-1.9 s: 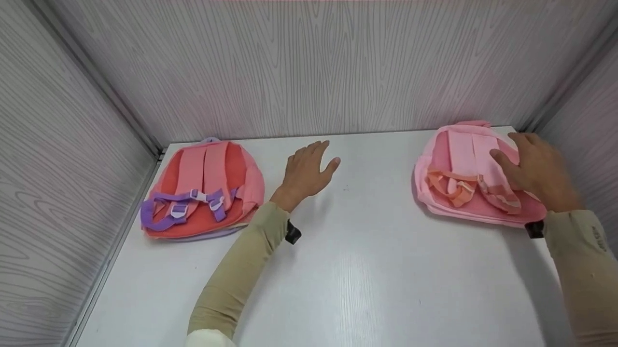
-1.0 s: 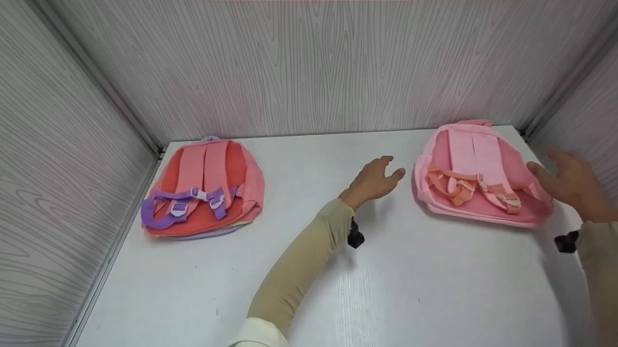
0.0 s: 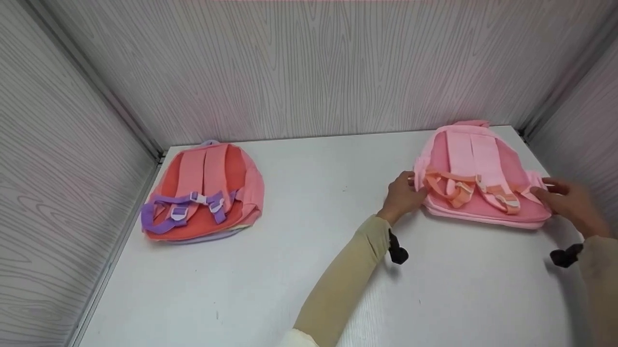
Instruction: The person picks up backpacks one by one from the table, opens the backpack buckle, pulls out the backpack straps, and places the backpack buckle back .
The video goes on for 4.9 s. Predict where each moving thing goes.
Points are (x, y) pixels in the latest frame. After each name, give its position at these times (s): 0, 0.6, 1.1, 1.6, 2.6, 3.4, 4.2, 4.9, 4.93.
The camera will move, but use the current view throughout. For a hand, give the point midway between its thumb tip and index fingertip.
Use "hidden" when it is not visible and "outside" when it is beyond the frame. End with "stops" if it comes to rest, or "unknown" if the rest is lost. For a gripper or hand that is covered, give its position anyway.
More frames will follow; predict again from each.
light pink backpack with orange straps: (479, 176) (477, 176) (472, 176) (464, 176) (446, 176) (417, 180) (393, 185) (365, 196) (364, 195)
left hand: (418, 177) (417, 182) (413, 185) (406, 186) (390, 192) (362, 198) (336, 205) (307, 216) (307, 216)
right hand: (535, 180) (533, 180) (527, 179) (518, 179) (498, 178) (466, 180) (440, 184) (413, 195) (413, 195)

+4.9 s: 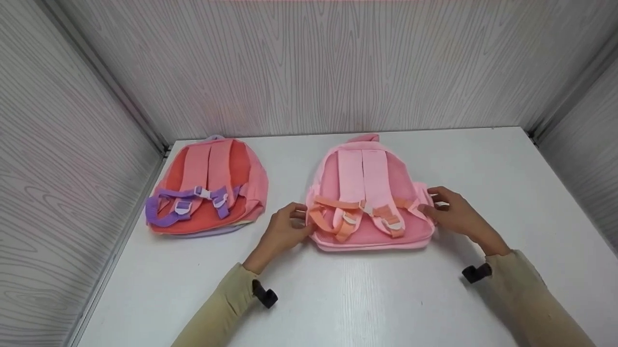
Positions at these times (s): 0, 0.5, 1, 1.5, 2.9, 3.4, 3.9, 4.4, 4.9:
light pink backpack with orange straps: (367, 195) (357, 201) (348, 204) stops
left hand: (309, 214) (298, 220) (289, 223) (282, 215) (338, 205) (341, 209) stops
right hand: (416, 196) (408, 204) (402, 208) (404, 201) (353, 211) (346, 217) (346, 217) (347, 213) (346, 211)

